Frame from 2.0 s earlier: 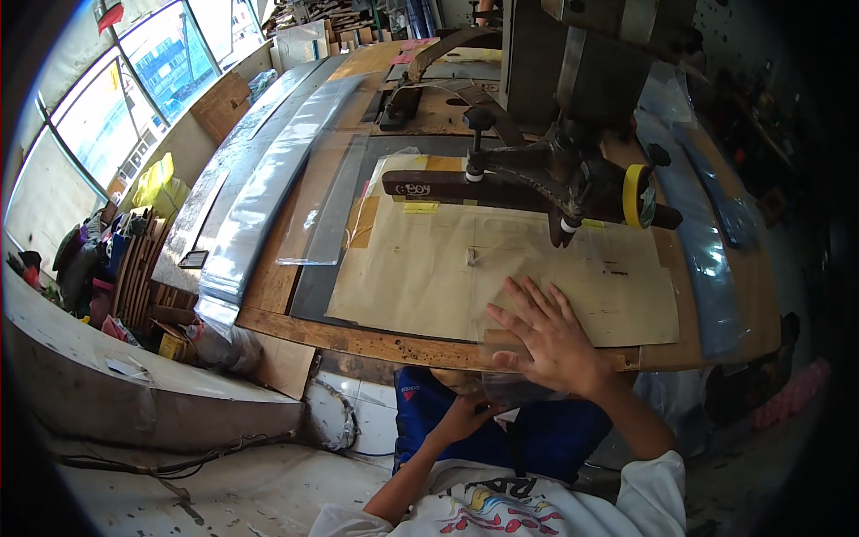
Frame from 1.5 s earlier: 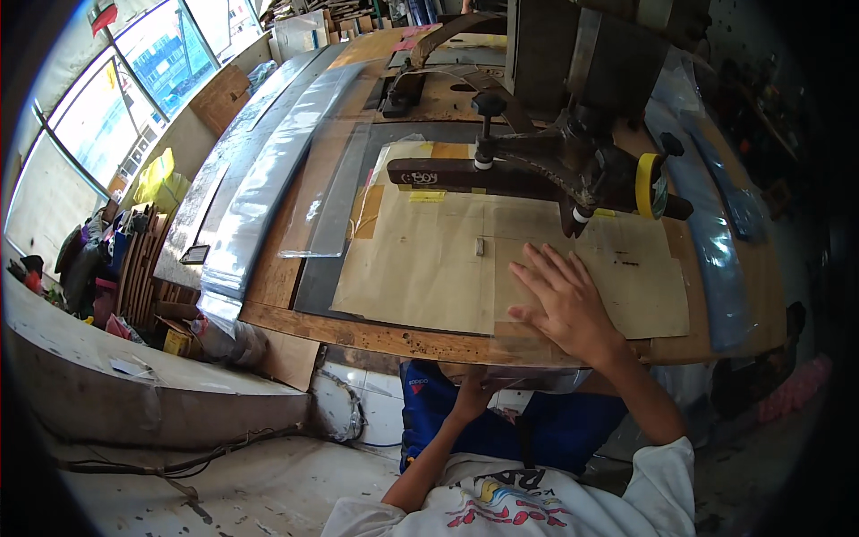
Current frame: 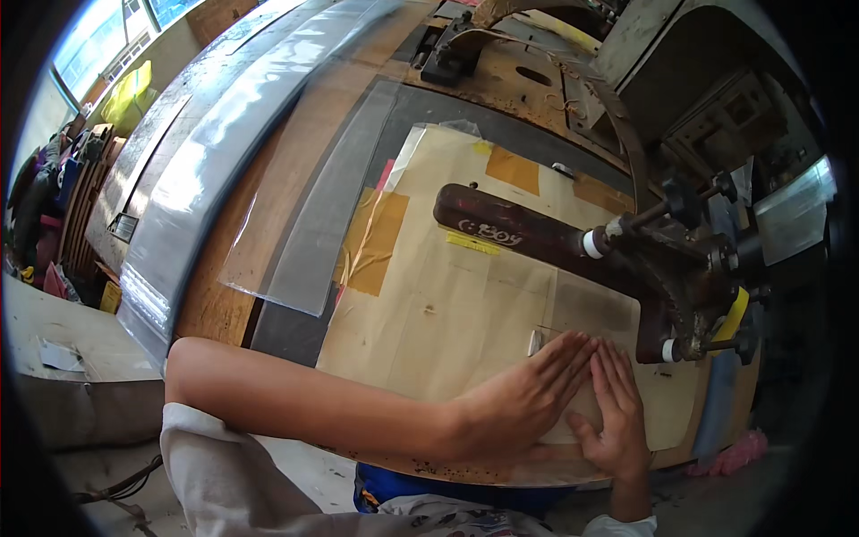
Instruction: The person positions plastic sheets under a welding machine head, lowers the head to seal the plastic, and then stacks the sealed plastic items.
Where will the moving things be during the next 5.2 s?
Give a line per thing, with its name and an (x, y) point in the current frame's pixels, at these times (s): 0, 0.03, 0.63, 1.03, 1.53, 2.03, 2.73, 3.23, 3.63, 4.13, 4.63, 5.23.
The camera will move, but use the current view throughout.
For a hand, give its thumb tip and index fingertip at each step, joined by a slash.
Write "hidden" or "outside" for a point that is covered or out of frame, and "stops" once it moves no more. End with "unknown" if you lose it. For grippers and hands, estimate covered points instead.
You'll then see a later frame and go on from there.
clear plastic sheet: (591, 329) (589, 326) (546, 418) (583, 320) stops
left hand: (552, 440)/(587, 355) (554, 439)/(589, 354) (627, 323)/(592, 306) (512, 167)/(544, 168) (518, 189)/(549, 185) (526, 187)/(551, 184) (531, 186)/(547, 182) (539, 191)/(550, 187) (533, 186)/(547, 182) (534, 190)/(549, 185) (537, 185)/(548, 177) (532, 177)/(540, 169)
right hand: (569, 410)/(589, 352) (568, 411)/(590, 349) (565, 407)/(582, 358) (562, 401)/(577, 353) (561, 407)/(562, 368) (551, 414)/(545, 381) unknown

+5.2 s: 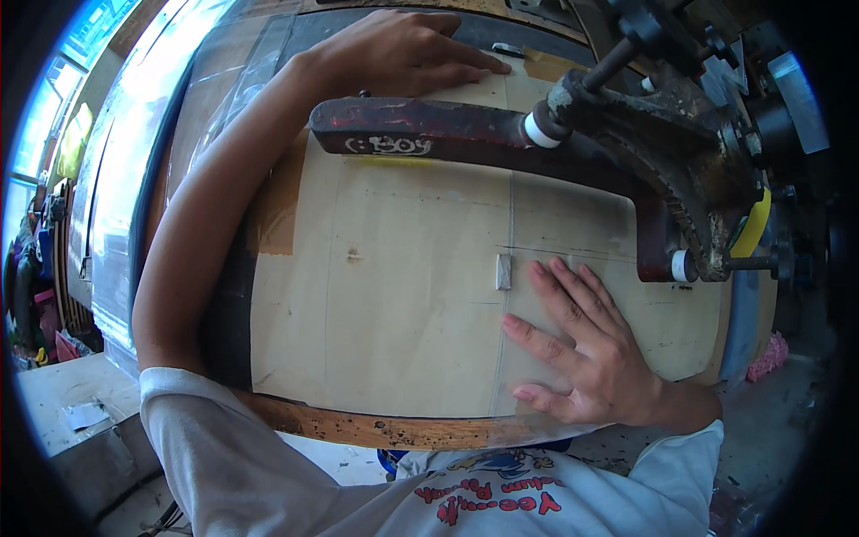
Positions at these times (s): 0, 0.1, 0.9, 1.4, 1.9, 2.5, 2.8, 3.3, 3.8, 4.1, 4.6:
left hand: (471, 65)/(483, 56) (473, 66)/(485, 56) (464, 78)/(481, 67) (438, 70)/(426, 62) (437, 78)/(426, 69) (443, 75)/(429, 67) (439, 77)/(463, 63) (434, 75)/(409, 71) (432, 76)/(404, 72) (437, 76)/(421, 66) (435, 75)/(424, 65)

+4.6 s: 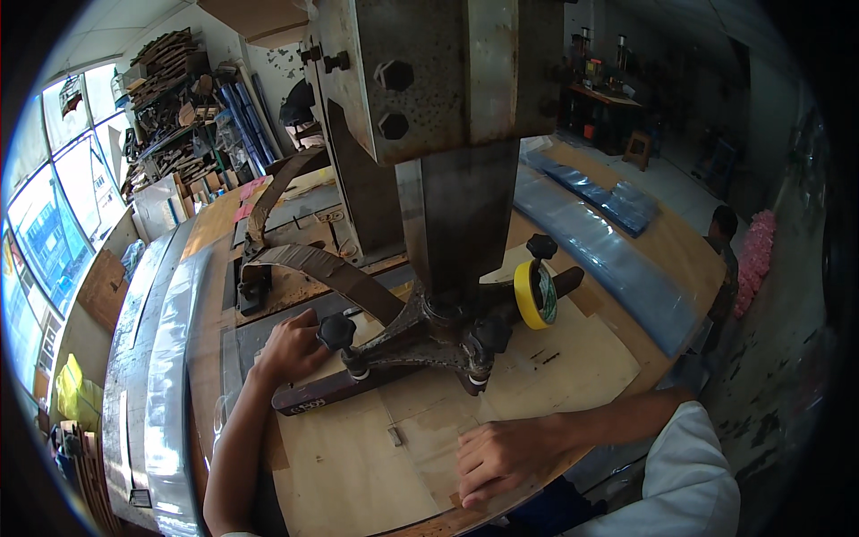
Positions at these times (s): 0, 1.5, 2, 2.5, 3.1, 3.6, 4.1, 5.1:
left hand: (328, 343)/(321, 337) (326, 346)/(319, 341) (328, 343)/(320, 340) (319, 344)/(337, 323) (329, 344)/(322, 337) (314, 344)/(338, 323) (328, 344)/(322, 339) (318, 341)/(337, 322)

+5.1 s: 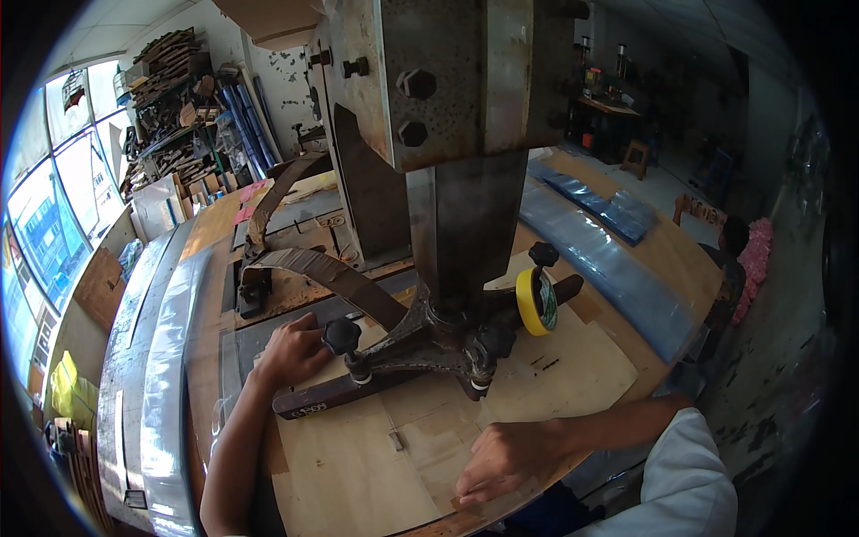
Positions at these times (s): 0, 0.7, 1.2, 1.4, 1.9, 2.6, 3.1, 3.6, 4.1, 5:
left hand: (318, 345)/(337, 327) (328, 347)/(321, 342) (327, 342)/(317, 340) (328, 340)/(319, 338) (327, 340)/(319, 339) (326, 340)/(317, 340) (326, 338)/(318, 337) (326, 338)/(316, 338) (333, 336)/(321, 336) (333, 332)/(335, 324)

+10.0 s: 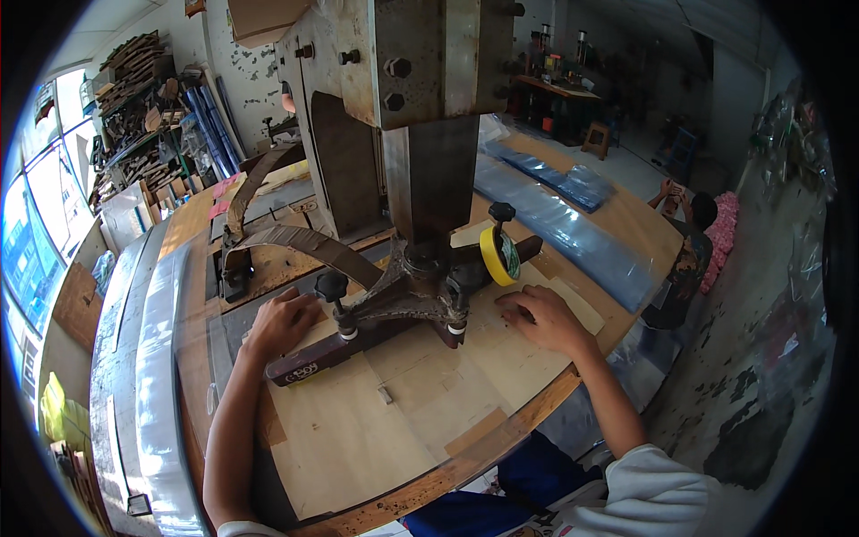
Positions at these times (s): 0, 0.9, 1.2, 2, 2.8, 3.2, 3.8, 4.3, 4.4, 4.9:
left hand: (311, 307)/(318, 297) (310, 314)/(318, 306) (308, 313)/(315, 308) (307, 312)/(313, 308) (306, 311)/(312, 307) (303, 308)/(308, 306) (277, 288)/(282, 288) (304, 302)/(315, 289) (311, 303)/(327, 287) (318, 301)/(333, 289)
right hand: (509, 315)/(503, 298) (509, 316)/(503, 302) (507, 315)/(502, 301) (507, 315)/(502, 303) (507, 316)/(502, 302) (512, 319)/(506, 308) (530, 360)/(526, 359) (533, 356)/(528, 353) (533, 356)/(528, 353) (543, 351)/(541, 350)

